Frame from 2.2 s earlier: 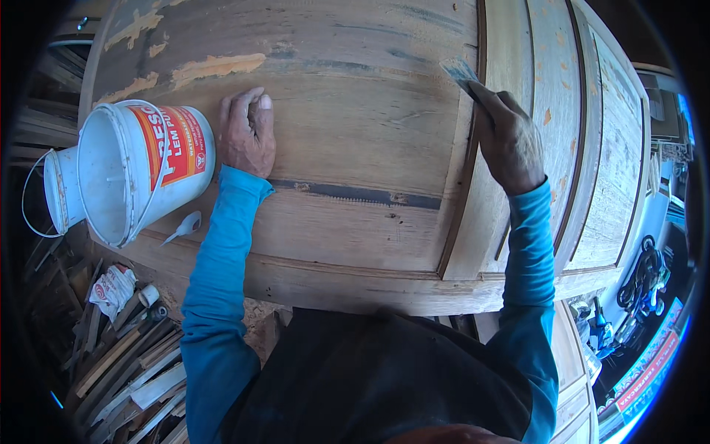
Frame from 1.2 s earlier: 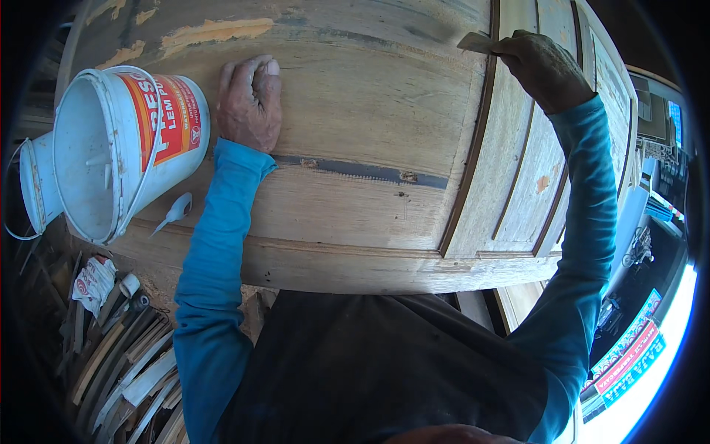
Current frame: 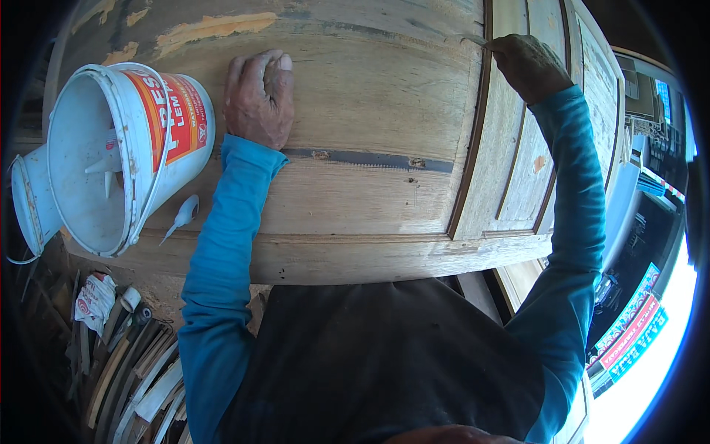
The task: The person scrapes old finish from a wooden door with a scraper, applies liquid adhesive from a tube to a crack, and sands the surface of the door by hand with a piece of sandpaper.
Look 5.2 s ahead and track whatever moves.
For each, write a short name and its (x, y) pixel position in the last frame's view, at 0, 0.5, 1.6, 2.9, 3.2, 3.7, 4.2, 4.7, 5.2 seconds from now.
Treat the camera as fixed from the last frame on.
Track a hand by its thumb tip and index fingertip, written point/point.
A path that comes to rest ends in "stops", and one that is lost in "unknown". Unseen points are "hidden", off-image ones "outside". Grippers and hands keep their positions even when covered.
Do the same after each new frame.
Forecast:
metal scraper with wooden handle: (484, 43) (484, 56) (483, 62) (463, 86) (469, 77) (471, 65) (475, 60) (465, 75) (454, 85)
left hand: (289, 61)/(277, 55) (294, 65)/(280, 55) (298, 66)/(284, 57) stops
right hand: (497, 48)/(493, 44) (497, 57)/(494, 54) (496, 73)/(493, 65) (460, 99)/(467, 85) (467, 91)/(470, 74) (480, 77)/(475, 64) (483, 76)/(478, 64) (470, 90)/(468, 73) (446, 99)/(454, 82)

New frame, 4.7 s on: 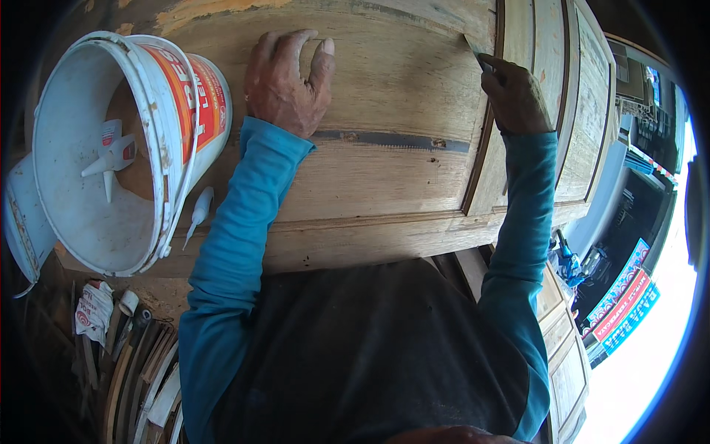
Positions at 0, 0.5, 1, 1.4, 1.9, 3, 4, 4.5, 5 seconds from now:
metal scraper with wooden handle: (480, 60) (469, 69) (472, 67) (472, 61) (463, 56) (484, 57) (466, 65) (452, 61) (428, 59)
right hand: (486, 75)/(482, 59) (462, 82)/(469, 66) (465, 78)/(472, 65) (466, 73)/(470, 60) (466, 68)/(461, 48) (473, 69)/(476, 50) (462, 75)/(468, 59) (442, 74)/(453, 55) (417, 82)/(430, 55)

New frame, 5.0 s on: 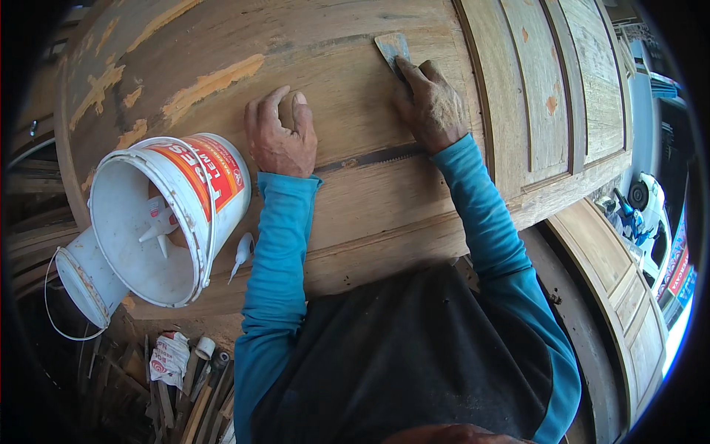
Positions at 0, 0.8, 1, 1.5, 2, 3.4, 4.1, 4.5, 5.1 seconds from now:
metal scraper with wooden handle: (399, 67) (436, 60) (444, 61) (447, 62) (435, 84) (427, 103) (468, 76) (469, 65) (461, 56)
left hand: (301, 99)/(285, 89) (297, 101)/(282, 92) (296, 101)/(282, 91) (293, 103)/(281, 93) (287, 103)/(276, 94) (264, 122)/(252, 110) (276, 109)/(266, 98) (278, 108)/(267, 99) (297, 102)/(282, 92)
right hand: (398, 92)/(400, 62) (436, 74)/(435, 54) (440, 73)/(441, 52) (445, 81)/(445, 59) (438, 110)/(437, 77) (438, 134)/(430, 87) (479, 104)/(473, 62) (484, 82)/(475, 59) (470, 70)/(462, 56)

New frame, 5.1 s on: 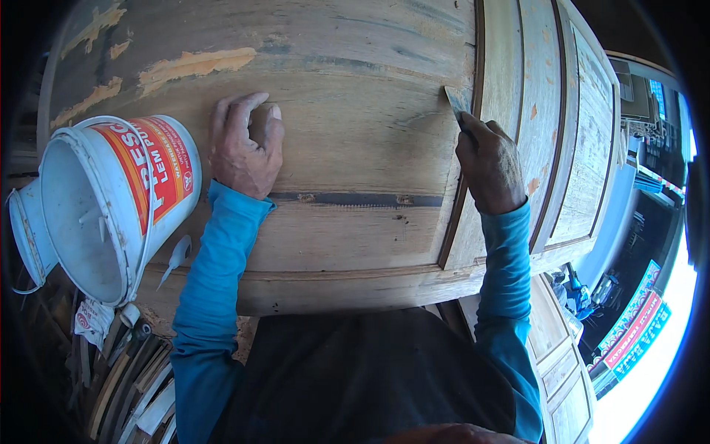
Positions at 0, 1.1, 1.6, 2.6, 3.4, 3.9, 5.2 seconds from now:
metal scraper with wooden handle: (464, 117) (487, 123) (467, 113) (418, 109) (392, 104) (379, 120) (397, 116)
left hand: (275, 113)/(264, 96) (288, 110)/(275, 99) (275, 108)/(267, 97) (285, 111)/(273, 100) (280, 112)/(274, 100) (277, 113)/(273, 102) (291, 120)/(281, 105)
right hand: (466, 134)/(464, 117) (502, 138)/(491, 116) (484, 130)/(470, 109) (432, 130)/(421, 105) (393, 130)/(393, 122) (383, 152)/(384, 126) (393, 135)/(404, 111)

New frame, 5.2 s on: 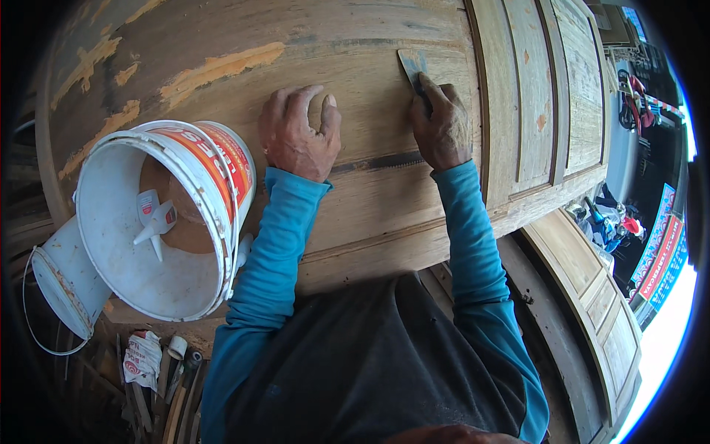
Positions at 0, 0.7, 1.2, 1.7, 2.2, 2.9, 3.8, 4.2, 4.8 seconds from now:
metal scraper with wooden handle: (418, 82) (409, 88) (404, 79) (408, 88) (434, 153) (423, 160) (437, 154) (428, 157) (430, 169)
left hand: (330, 101)/(319, 89) (330, 102)/(319, 90) (330, 102)/(318, 89) (327, 102)/(318, 91) (323, 100)/(314, 90) (295, 92)/(286, 86) (125, 336)/(111, 315) (249, 259)/(217, 241) (266, 244)/(226, 227)
right hand: (419, 99)/(422, 77) (409, 108)/(413, 85) (406, 96)/(409, 74) (408, 112)/(411, 84) (430, 177)/(438, 146) (425, 184)/(429, 153) (431, 164)/(442, 140) (423, 170)/(439, 144) (337, 163)/(349, 109)

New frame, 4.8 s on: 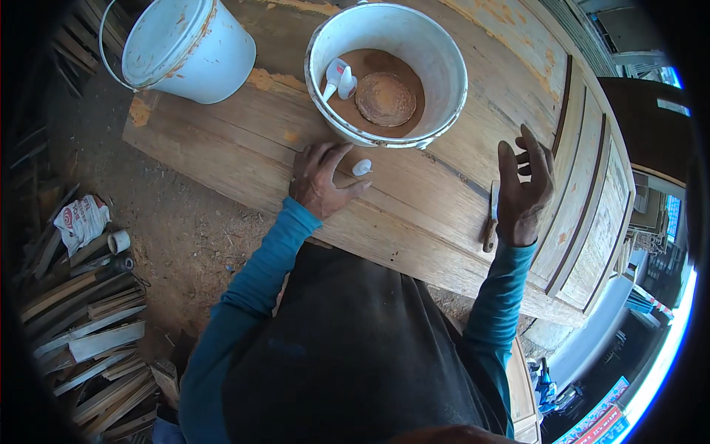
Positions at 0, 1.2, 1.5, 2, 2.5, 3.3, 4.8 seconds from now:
left hand: (360, 183)/(351, 143) (349, 179)/(341, 145) (332, 175)/(316, 139) (318, 180)/(293, 138) (316, 180)/(291, 142) (318, 175)/(294, 144) (324, 171)/(307, 141)
right hand: (498, 148)/(519, 129) (381, 35)/(379, 28) (544, 132)/(540, 127) (555, 132)/(553, 129) (553, 129)/(548, 125) (554, 132)/(553, 129) (555, 132)/(555, 127)

